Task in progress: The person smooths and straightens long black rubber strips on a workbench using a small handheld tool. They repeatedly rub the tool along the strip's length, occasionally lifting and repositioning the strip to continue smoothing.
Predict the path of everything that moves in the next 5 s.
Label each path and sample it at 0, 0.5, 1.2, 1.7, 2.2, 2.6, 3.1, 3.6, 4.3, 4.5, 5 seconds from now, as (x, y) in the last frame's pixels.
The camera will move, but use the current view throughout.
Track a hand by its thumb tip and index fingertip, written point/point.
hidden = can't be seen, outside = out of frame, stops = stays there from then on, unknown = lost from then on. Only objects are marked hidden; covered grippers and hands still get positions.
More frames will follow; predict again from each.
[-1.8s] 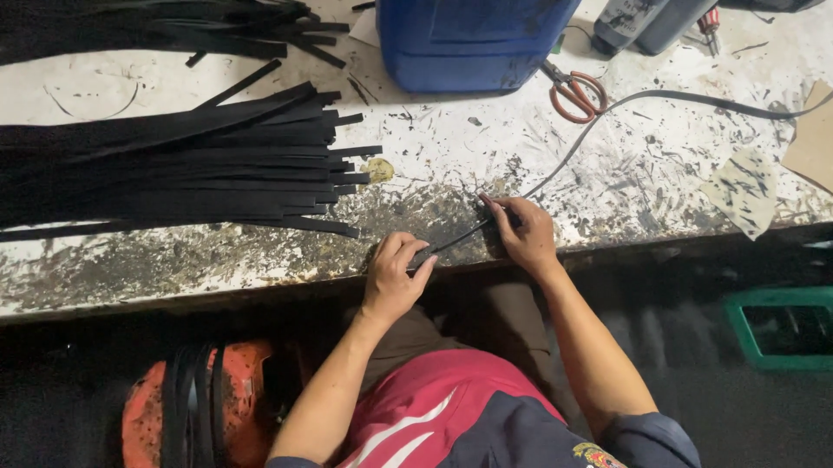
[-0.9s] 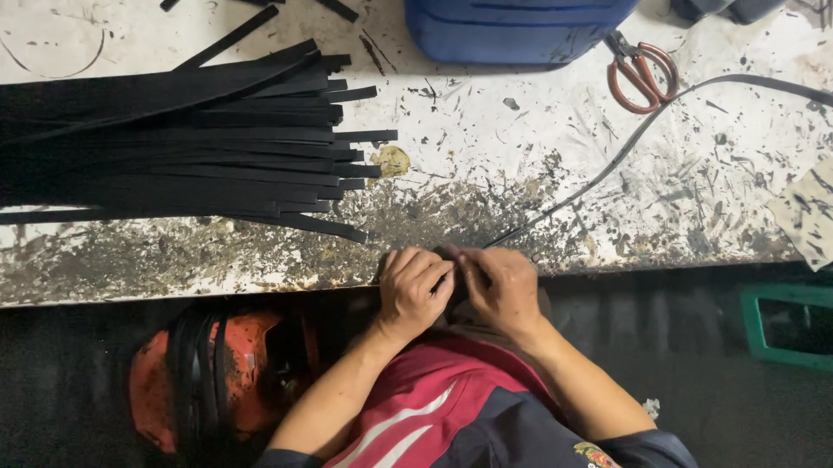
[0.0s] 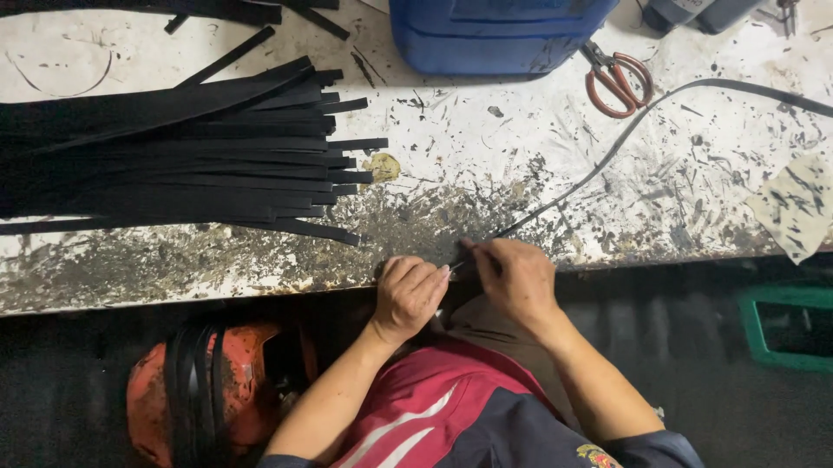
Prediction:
long black rubber strip: (627, 133) (627, 129) (626, 124) (630, 125) (639, 138) (640, 139) (624, 161) (623, 163) (626, 167) (634, 157) (628, 172)
small handheld smoothing tool: (470, 246) (457, 245) (452, 243) (487, 219) (446, 253) (444, 253) (458, 243) (481, 228) (496, 221) (458, 239) (494, 217)
left hand: (447, 271)/(446, 275) (445, 268)/(442, 273) (456, 263)/(450, 265) (451, 266)/(446, 268) (453, 271)/(448, 275) (452, 271)/(449, 274) (435, 281)/(433, 282) (447, 269)/(443, 275) (446, 265)/(440, 266) (462, 256)/(459, 257) (447, 269)/(441, 273)
right hand: (476, 251)/(480, 252) (466, 254)/(467, 252) (464, 251)/(466, 251) (494, 230)/(498, 231) (469, 254)/(472, 256) (454, 261)/(459, 263) (469, 248)/(475, 253) (489, 238)/(494, 239) (503, 228)/(508, 231) (464, 247)/(469, 246) (502, 225)/(506, 225)

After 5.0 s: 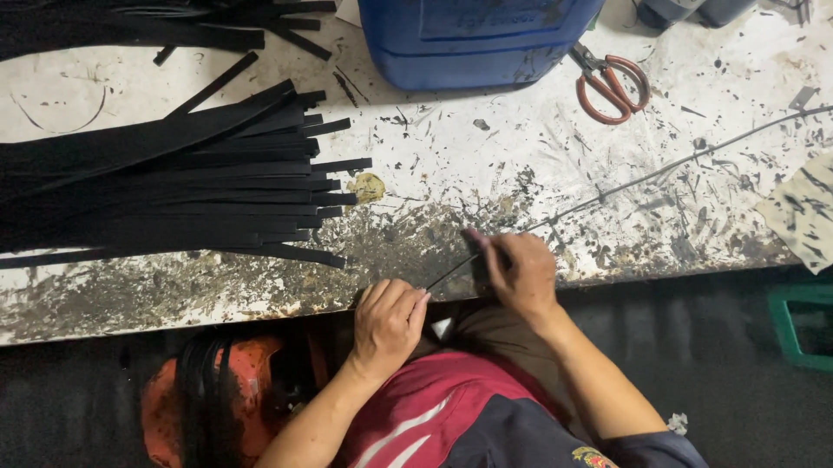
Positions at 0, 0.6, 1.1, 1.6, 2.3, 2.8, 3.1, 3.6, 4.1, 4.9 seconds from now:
long black rubber strip: (612, 191) (644, 179) (642, 187) (654, 184) (650, 184) (645, 184) (660, 176) (640, 172) (647, 167) (640, 173)
small handheld smoothing tool: (478, 238) (472, 245) (458, 251) (499, 229) (436, 261) (490, 227) (454, 250) (508, 216) (489, 228) (473, 234)
left hand: (427, 295)/(421, 299) (452, 275)/(449, 274) (433, 293)/(427, 295) (435, 292)/(430, 283) (439, 284)/(432, 287) (434, 286)/(428, 285) (457, 267)/(454, 265) (440, 279)/(433, 282) (452, 274)/(446, 269) (439, 281)/(432, 285)
right hand: (486, 246)/(490, 246) (477, 249)/(481, 249) (467, 257)/(475, 261) (495, 233)/(509, 245) (447, 268)/(454, 271) (497, 234)/(504, 237) (462, 259)/(465, 257) (513, 223)/(520, 226) (493, 235)/(500, 235) (482, 242)/(488, 244)

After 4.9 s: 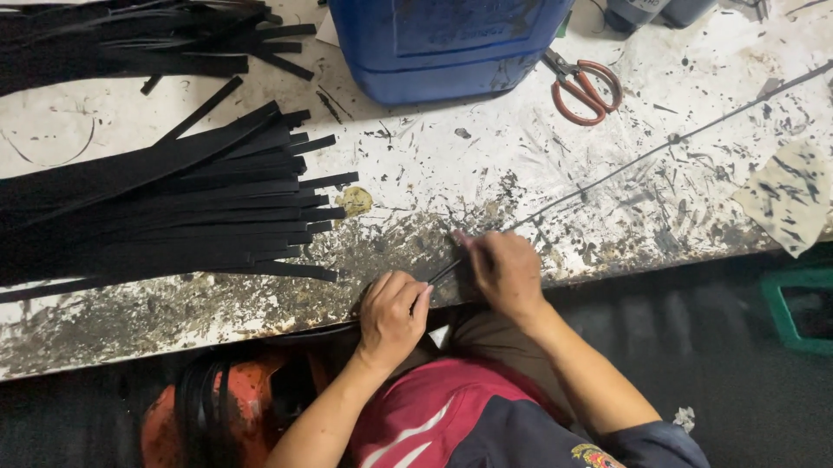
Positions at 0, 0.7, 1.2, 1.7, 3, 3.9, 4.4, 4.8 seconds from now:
long black rubber strip: (617, 170) (623, 160) (619, 162) (604, 164) (597, 171) (581, 171) (605, 163) (619, 167)
small handheld smoothing tool: (462, 239) (456, 241) (436, 257) (474, 230) (465, 232) (457, 241) (473, 242) (487, 226)
left hand: (431, 287)/(424, 291) (444, 277)/(439, 276) (435, 285)/(429, 285) (416, 297)/(410, 297) (419, 294)/(414, 294) (426, 281)/(421, 281) (430, 283)/(425, 283) (443, 279)/(438, 275)
right hand: (471, 246)/(477, 248) (466, 252)/(470, 254) (448, 267)/(455, 267) (480, 237)/(489, 239) (471, 239)/(480, 242) (465, 248)/(472, 248) (476, 246)/(480, 248) (494, 234)/(500, 237)

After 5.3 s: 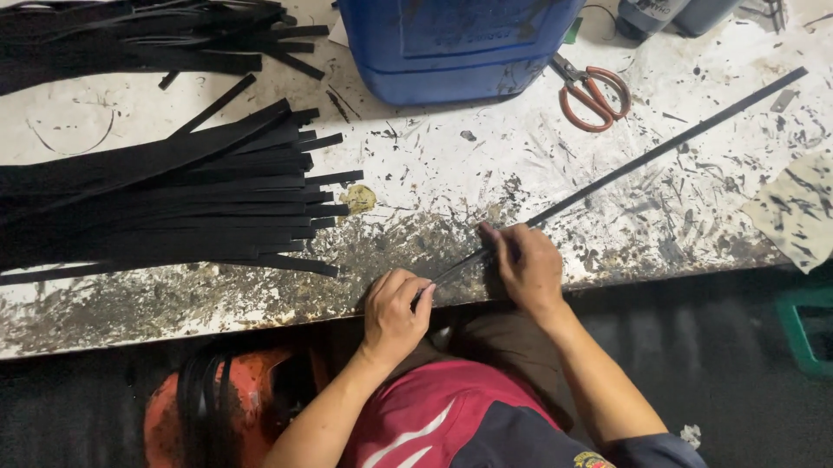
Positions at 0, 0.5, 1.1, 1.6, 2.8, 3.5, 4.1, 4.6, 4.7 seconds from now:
long black rubber strip: (609, 175) (604, 169) (610, 171) (601, 174) (593, 182) (592, 176) (592, 178) (573, 188) (574, 187)
small handheld smoothing tool: (491, 231) (432, 262) (457, 244) (469, 241) (489, 229) (445, 254) (446, 257) (465, 247) (430, 268)
left hand: (432, 286)/(427, 288) (430, 287)/(423, 290) (442, 279)/(438, 279) (436, 285)/(432, 286) (438, 285)/(432, 285) (447, 271)/(443, 270) (444, 278)/(442, 277) (432, 288)/(428, 288) (431, 286)/(430, 287)
right hand: (494, 238)/(500, 240) (447, 270)/(451, 271) (470, 250)/(477, 253) (473, 244)/(478, 246) (493, 236)/(498, 240) (454, 264)/(457, 265) (454, 264)/(459, 264) (469, 255)/(474, 257) (441, 276)/(446, 278)

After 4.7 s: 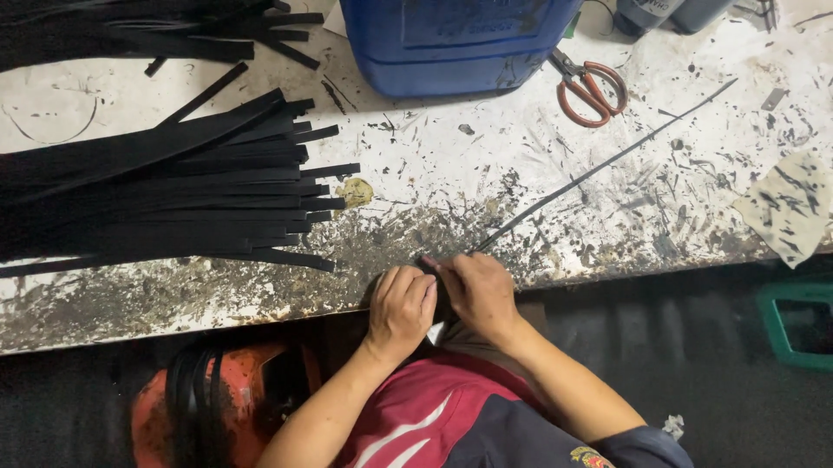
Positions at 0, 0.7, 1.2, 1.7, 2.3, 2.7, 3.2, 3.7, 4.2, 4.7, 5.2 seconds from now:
long black rubber strip: (578, 182) (581, 184) (585, 180) (575, 187) (582, 185) (580, 186) (577, 185) (566, 191) (554, 200) stops
small handheld smoothing tool: (431, 263) (480, 234) (447, 254) (474, 239) (485, 231) (447, 254) (459, 248) (465, 241) (479, 235) (471, 239) (444, 255)
left hand: (434, 281)/(432, 282) (448, 277)/(441, 273) (444, 277)/(441, 279) (436, 287)/(430, 289) (450, 279)/(443, 281) (448, 281)/(441, 283) (455, 273)/(450, 273) (443, 284)/(437, 285) (430, 293)/(424, 294) (439, 286)/(434, 287) (438, 286)/(433, 288)
right hand: (443, 271)/(448, 273) (489, 239)/(496, 243) (455, 260)/(463, 264) (484, 245)/(491, 247) (493, 238)/(499, 240) (458, 261)/(465, 265) (462, 253)/(468, 255) (478, 247)/(485, 251) (490, 243)/(496, 246) (480, 246)/(485, 249) (453, 262)/(460, 265)

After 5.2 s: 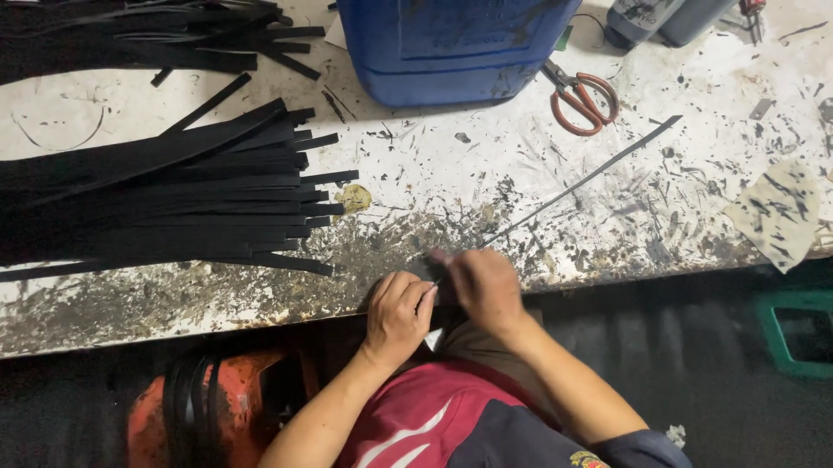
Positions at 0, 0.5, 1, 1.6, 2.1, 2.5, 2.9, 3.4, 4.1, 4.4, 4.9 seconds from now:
long black rubber strip: (552, 200) (555, 205) (549, 209) (543, 211) (542, 214) (540, 214) (535, 217) (534, 215) (526, 221) stops
small handheld smoothing tool: (441, 257) (473, 240) (434, 265) (471, 238) (482, 236) (445, 254) (473, 238) (441, 259) (478, 239) (478, 239) (455, 256)
right hand: (450, 264)/(457, 268) (479, 247)/(487, 249) (444, 274)/(450, 276) (478, 244)/(485, 247) (488, 242)/(495, 245) (451, 261)/(459, 265) (481, 245)/(488, 247) (450, 265)/(456, 267) (487, 245)/(493, 245) (486, 245)/(492, 246) (466, 260)/(470, 262)

